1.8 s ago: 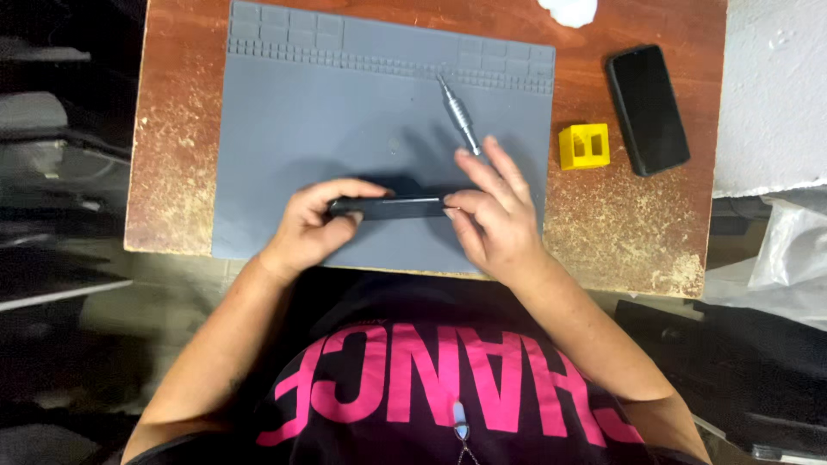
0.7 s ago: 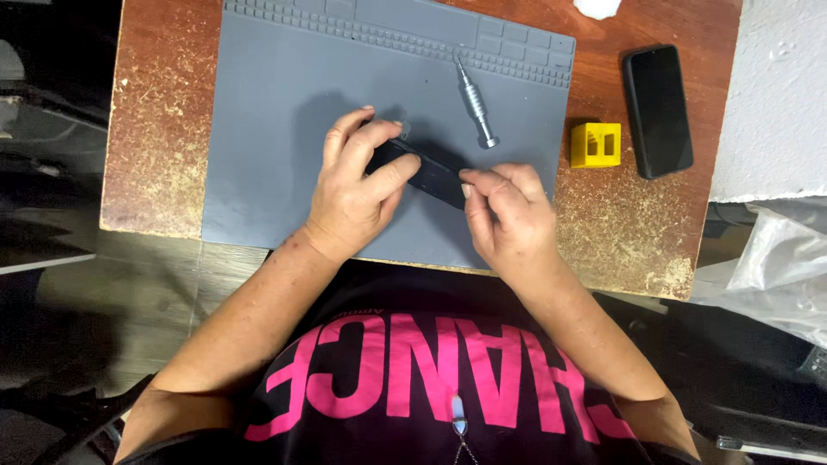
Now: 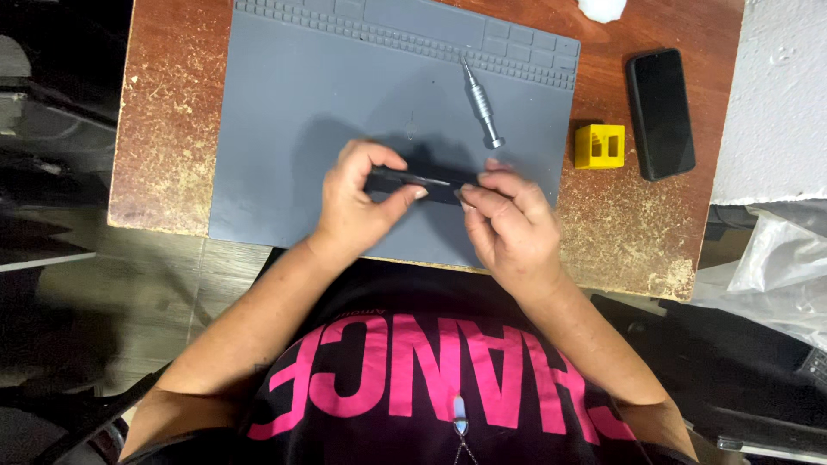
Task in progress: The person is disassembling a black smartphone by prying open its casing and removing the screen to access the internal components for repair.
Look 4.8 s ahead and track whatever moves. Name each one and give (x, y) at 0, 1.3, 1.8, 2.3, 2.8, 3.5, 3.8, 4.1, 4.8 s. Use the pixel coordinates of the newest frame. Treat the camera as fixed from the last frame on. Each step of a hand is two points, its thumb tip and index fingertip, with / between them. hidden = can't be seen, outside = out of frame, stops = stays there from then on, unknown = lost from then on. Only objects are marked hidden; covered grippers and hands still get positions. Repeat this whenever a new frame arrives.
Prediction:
black smartphone with glossy frame: (426, 185) (485, 221) (487, 222) (491, 223) (491, 224) (491, 216) (494, 210) (481, 213) (469, 193)
thin metal pry blade: (460, 195) (494, 227) (497, 231) (501, 232) (501, 234) hidden hidden hidden hidden
left hand: (421, 188)/(402, 163) (471, 224)/(463, 229) (471, 226)/(469, 228) (473, 227)/(473, 229) (476, 228)/(480, 231) (474, 220)/(473, 217) (467, 215)/(467, 208) (470, 215)/(464, 212) (479, 205)/(450, 170)
right hand: (471, 197)/(466, 190) (496, 225)/(494, 219) (500, 228)/(497, 224) (506, 232)/(501, 225) (513, 234)/(504, 226) (497, 223)/(497, 214) (499, 225)/(494, 206) (499, 219)/(491, 201) (498, 210)/(489, 195)

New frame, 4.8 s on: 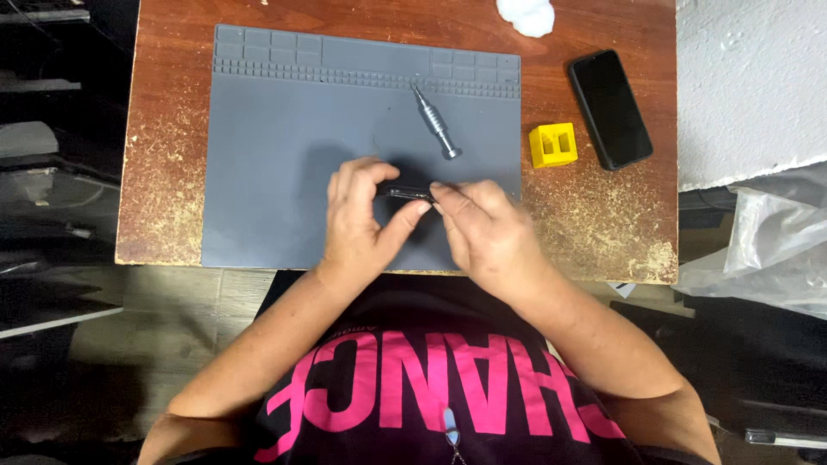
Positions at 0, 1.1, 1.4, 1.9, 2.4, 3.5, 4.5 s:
left hand: (426, 203)/(395, 175) (426, 201)/(408, 187) (427, 203)/(409, 191) (427, 196)/(406, 181) (438, 200)/(401, 191) (442, 198)/(403, 194) (444, 206)/(403, 200)
right hand: (440, 204)/(432, 192) (432, 205)/(422, 195) (431, 207)/(423, 194) (436, 194)/(425, 181) (426, 196)/(415, 191) (465, 212)/(461, 212) (457, 214)/(454, 206)

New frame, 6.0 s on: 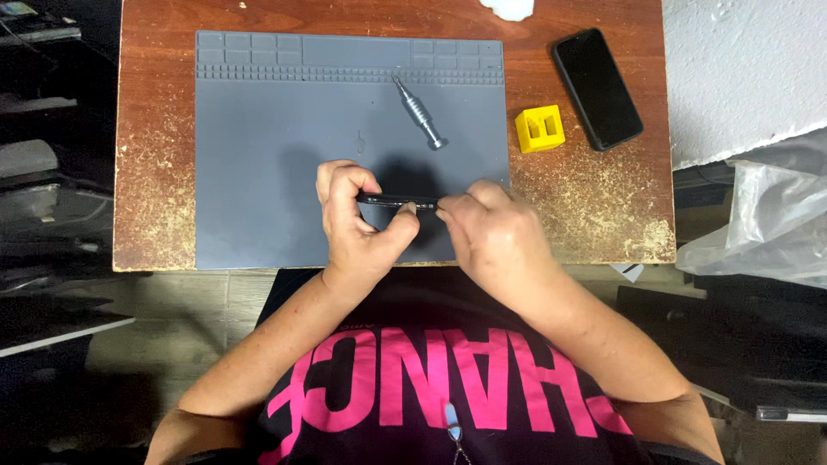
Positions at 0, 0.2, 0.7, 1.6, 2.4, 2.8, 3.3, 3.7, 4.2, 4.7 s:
thin metal pry blade: (438, 209) (441, 206) (435, 203) (434, 215) (438, 201) (433, 202) (435, 196) (449, 197) (452, 197) hidden
left hand: (409, 208)/(373, 198) (412, 207)/(376, 195) (413, 208)/(368, 186) (399, 213)/(353, 205) (394, 198)/(349, 195) (394, 198)/(349, 195) (398, 200)/(350, 192) (397, 195)/(357, 189) (398, 192)/(354, 191) (395, 188)/(353, 188)
right hand: (444, 207)/(443, 205) (448, 205)/(445, 202) (442, 199)/(440, 199) (437, 220)/(437, 213) (441, 200)/(438, 196) (431, 202)/(433, 188) (439, 194)/(440, 184) (452, 196)/(451, 185) (454, 194)/(454, 185) (460, 188)/(455, 172)

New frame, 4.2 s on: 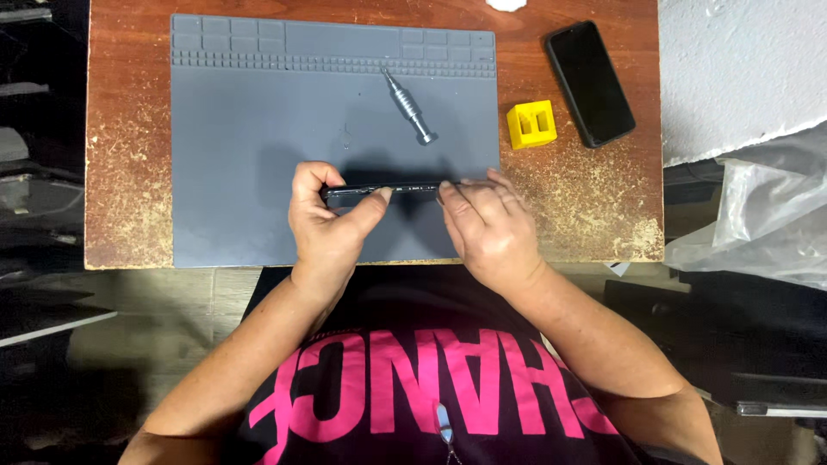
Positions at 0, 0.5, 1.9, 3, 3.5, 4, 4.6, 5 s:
black smartphone with glossy frame: (390, 191) (389, 187) (373, 192) stops
thin metal pry blade: (441, 198) hidden (417, 194) (428, 198) (428, 189) (430, 193) (461, 190) (460, 196)
left hand: (385, 191)/(339, 190) (382, 187)/(338, 187) (397, 208)/(403, 196) (393, 209)/(404, 192) (389, 208)/(404, 188) (389, 213)/(406, 194) (397, 214)/(416, 194) (396, 215)/(417, 193)
right hand: (443, 195)/(442, 185) (449, 188)/(444, 172) (425, 191)/(420, 181) (429, 204)/(433, 203) (429, 196)/(427, 187) (432, 188)/(431, 191) (467, 191)/(456, 182) (457, 208)/(453, 204)

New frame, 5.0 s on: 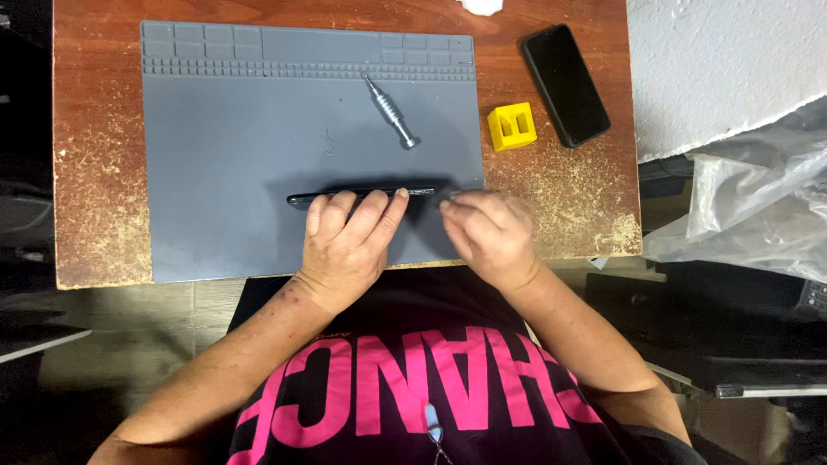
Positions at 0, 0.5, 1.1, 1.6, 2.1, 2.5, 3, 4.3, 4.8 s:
thin metal pry blade: (446, 198) (441, 195) (430, 194) (426, 190) (416, 183) (424, 187) (438, 194) (418, 195) (418, 198)
left hand: (383, 219)/(403, 197) (382, 213)/(401, 193) (381, 212)/(401, 192) (378, 207)/(402, 189) (374, 202)/(401, 180) (377, 215)/(401, 191) (380, 218)/(403, 197) (376, 210)/(403, 189) (381, 221)/(405, 201)
right hand: (443, 210)/(439, 207) (439, 206)/(437, 206) (433, 201)/(432, 202) (427, 200)/(424, 200) (422, 191)/(419, 194) (426, 184)/(428, 182) (450, 192)/(440, 185) (421, 196)/(430, 202) (423, 197)/(430, 202)

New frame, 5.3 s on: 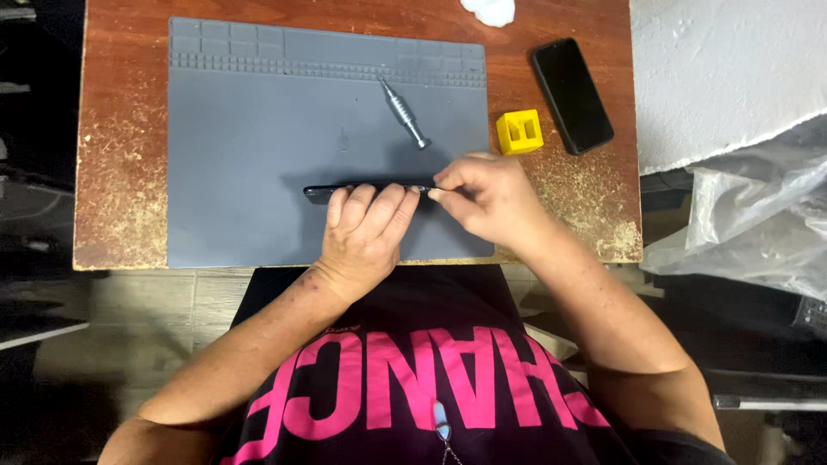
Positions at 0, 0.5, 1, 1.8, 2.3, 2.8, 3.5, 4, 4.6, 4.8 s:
black smartphone with glossy frame: (372, 189) (378, 194) (368, 194) (372, 197) (394, 192) (392, 202) (386, 205) (375, 224) (393, 186) (392, 188)
thin metal pry blade: (430, 191) (428, 196) (386, 200) (362, 205) (392, 207) (406, 205) (403, 206) (403, 228) (413, 193) (416, 195)
left hand: (395, 214)/(415, 191) (348, 209)/(335, 173) (341, 201)/(333, 188) (358, 206)/(353, 194) (378, 216)/(380, 192) (388, 211)/(397, 191) (393, 212)/(396, 195) (387, 218)/(379, 216) (389, 194)/(390, 177) (392, 192)/(397, 178)
right hand: (438, 190)/(438, 192) (435, 196)/(431, 194) (388, 196)/(388, 187) (372, 205)/(366, 182) (398, 204)/(400, 181) (408, 200)/(406, 183) (401, 209)/(394, 190) (405, 228)/(405, 231) (412, 199)/(413, 189) (417, 197)/(416, 192)

